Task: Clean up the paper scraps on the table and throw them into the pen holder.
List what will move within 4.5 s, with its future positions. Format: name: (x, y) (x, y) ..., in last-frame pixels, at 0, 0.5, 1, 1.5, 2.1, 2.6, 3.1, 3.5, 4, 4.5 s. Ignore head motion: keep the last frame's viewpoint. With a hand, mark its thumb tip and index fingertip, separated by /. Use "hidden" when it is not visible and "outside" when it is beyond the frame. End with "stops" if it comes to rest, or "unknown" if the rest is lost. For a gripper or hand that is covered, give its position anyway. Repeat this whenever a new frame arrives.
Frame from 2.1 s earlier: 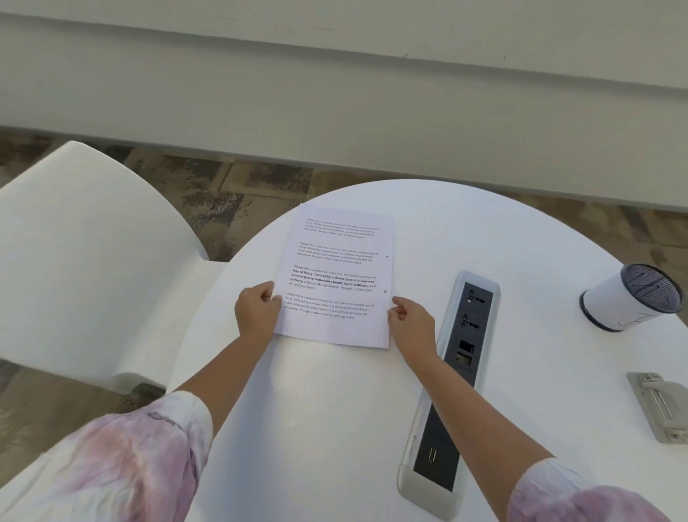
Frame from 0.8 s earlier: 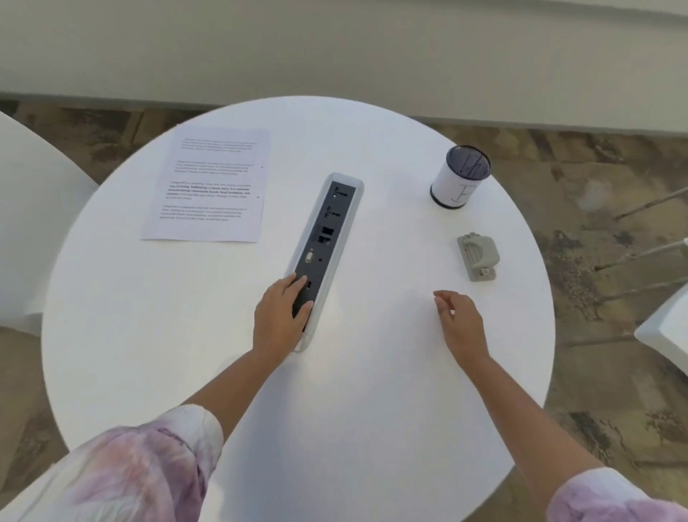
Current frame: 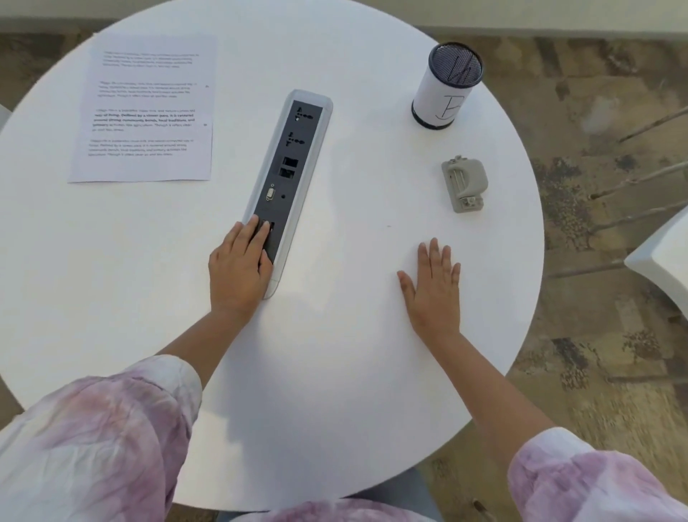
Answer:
right hand: (403, 269)/(424, 247) (419, 250)/(389, 226) (398, 243)/(400, 234) (394, 243)/(395, 243) (409, 232)/(412, 243) (390, 240)/(391, 238) (390, 236)/(390, 241) (407, 223)/(402, 228) (395, 243)/(395, 246) (399, 243)/(399, 246)

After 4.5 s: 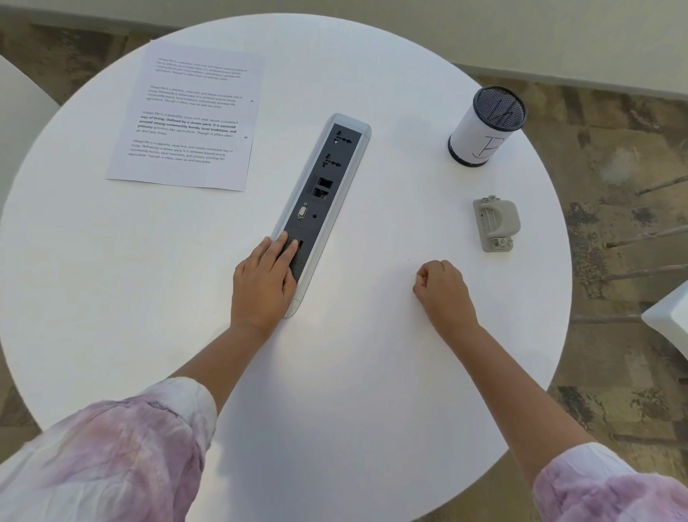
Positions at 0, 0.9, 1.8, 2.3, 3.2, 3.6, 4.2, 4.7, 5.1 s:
right hand: (425, 276)/(424, 279) (524, 104)/(509, 124) (514, 107)/(513, 110) (437, 238)/(432, 229) (418, 270)/(416, 275) (429, 261)/(429, 272) (453, 217)/(453, 223) (514, 103)/(515, 109) (512, 111)/(515, 115)

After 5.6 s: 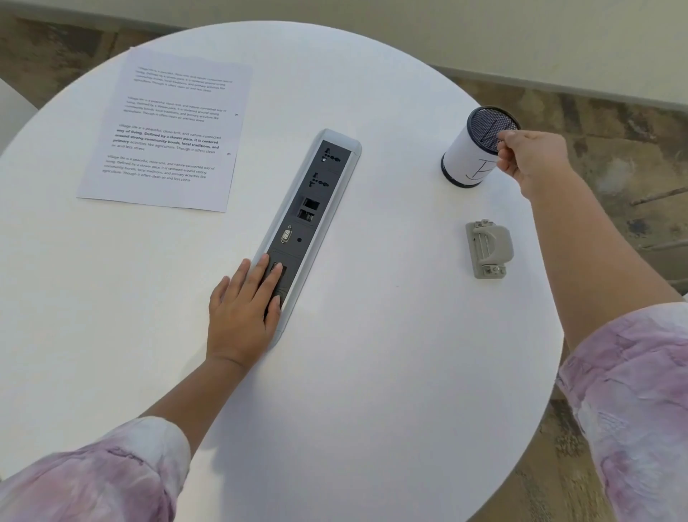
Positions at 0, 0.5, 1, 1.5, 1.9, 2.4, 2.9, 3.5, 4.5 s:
right hand: (504, 134)/(498, 135) (438, 232)/(430, 221) (427, 317)/(410, 280) (398, 290)/(399, 285) (403, 280)/(403, 282) (422, 260)/(422, 268) (492, 138)/(475, 154) (522, 118)/(512, 122) (409, 284)/(405, 280)

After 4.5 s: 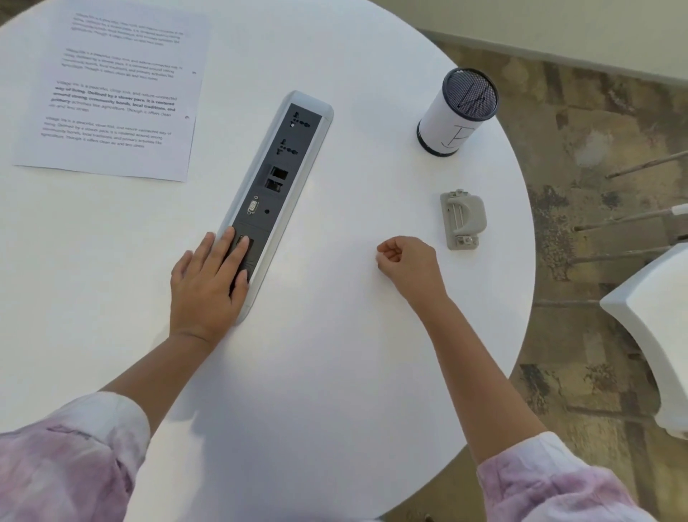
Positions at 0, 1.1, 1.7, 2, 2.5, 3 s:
left hand: (239, 267)/(242, 240) (240, 269)/(241, 241) (239, 268)/(242, 242) (238, 268)/(241, 241) (240, 268)/(243, 241) (257, 276)/(246, 243)
right hand: (382, 256)/(379, 251) (379, 248)/(375, 254) (471, 92)/(478, 98) (500, 78)/(492, 84) (505, 70)/(484, 77) (368, 229)/(391, 200)

